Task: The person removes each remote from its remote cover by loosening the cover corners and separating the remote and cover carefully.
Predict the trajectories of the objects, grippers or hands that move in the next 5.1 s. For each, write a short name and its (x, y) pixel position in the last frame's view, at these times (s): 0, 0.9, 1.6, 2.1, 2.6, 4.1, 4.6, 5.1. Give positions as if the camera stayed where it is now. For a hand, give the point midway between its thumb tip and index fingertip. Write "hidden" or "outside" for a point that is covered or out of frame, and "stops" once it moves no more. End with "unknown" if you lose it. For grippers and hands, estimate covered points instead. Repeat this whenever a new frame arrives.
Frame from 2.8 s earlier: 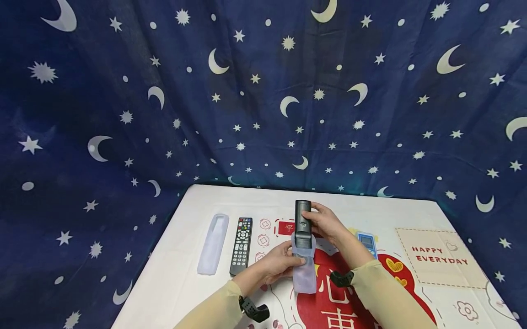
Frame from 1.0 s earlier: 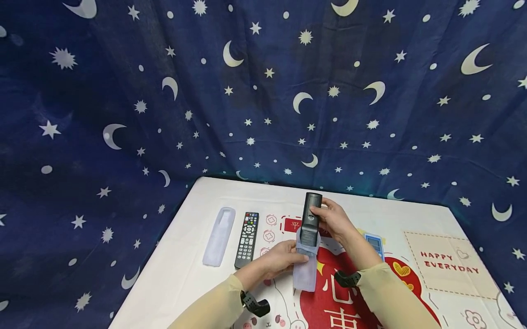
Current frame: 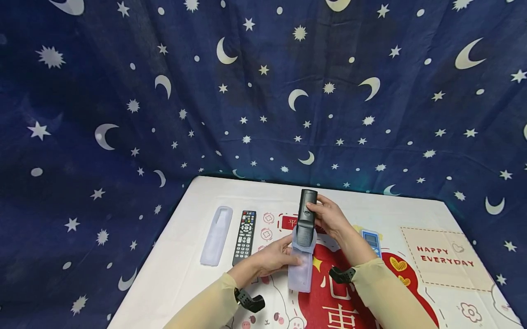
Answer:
black remote control: (306, 218) (307, 217) (308, 218) (308, 219) (325, 202) (304, 240) (304, 244) (307, 245)
long translucent remote cover: (301, 263) (300, 262) (300, 267) (294, 268) (287, 255) (277, 242) stops
left hand: (306, 251) (304, 248) (306, 253) (302, 257) (288, 246) (274, 233) stops
right hand: (310, 199) (311, 197) (312, 200) (315, 201) (334, 191) (304, 251) (306, 257) (309, 258)

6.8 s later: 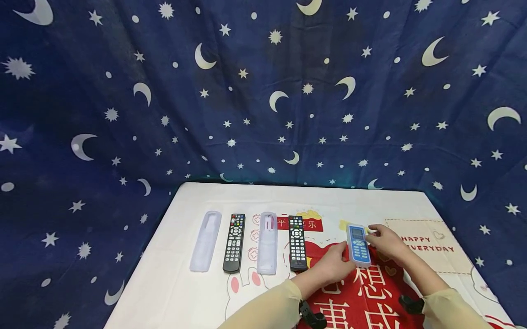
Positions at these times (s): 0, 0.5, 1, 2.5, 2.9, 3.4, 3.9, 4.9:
small white remote with blue face: (358, 245) (358, 245) (357, 244) (343, 230) (344, 239) (345, 251) (342, 248) (342, 239)
short translucent remote cover: (359, 247) (359, 247) (357, 246) (342, 231) (342, 239) (346, 253) (343, 250) (341, 242)
right hand: (371, 233) (370, 242) (366, 241) (349, 231) (350, 238) (353, 241) (351, 238) (354, 227)

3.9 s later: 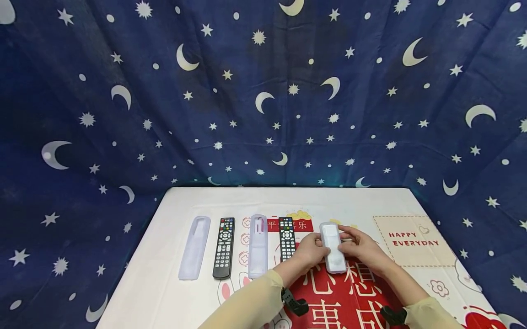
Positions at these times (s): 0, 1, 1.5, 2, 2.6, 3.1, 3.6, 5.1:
left hand: (330, 245) (333, 232) (334, 233) (335, 235) (333, 233) (334, 234) (331, 226) (321, 232)
right hand: (341, 237) (343, 226) (344, 225) (341, 226) (337, 226) (341, 231) (340, 233) (338, 223)

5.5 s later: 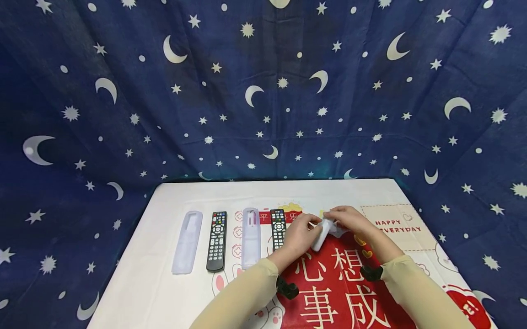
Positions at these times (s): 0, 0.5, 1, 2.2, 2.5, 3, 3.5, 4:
small white remote with blue face: (323, 233) (321, 229) (319, 230) (320, 227) (319, 222) (317, 216) (316, 218) (312, 223)
short translucent remote cover: (320, 238) (318, 235) (315, 237) (319, 236) (317, 233) (315, 225) (313, 230) (310, 237)
left hand: (323, 225) (324, 221) (320, 231) (313, 224) (311, 223) (317, 235) (316, 244) (316, 231)
right hand: (327, 217) (328, 218) (325, 216) (324, 208) (327, 204) (327, 198) (324, 200) (318, 202)

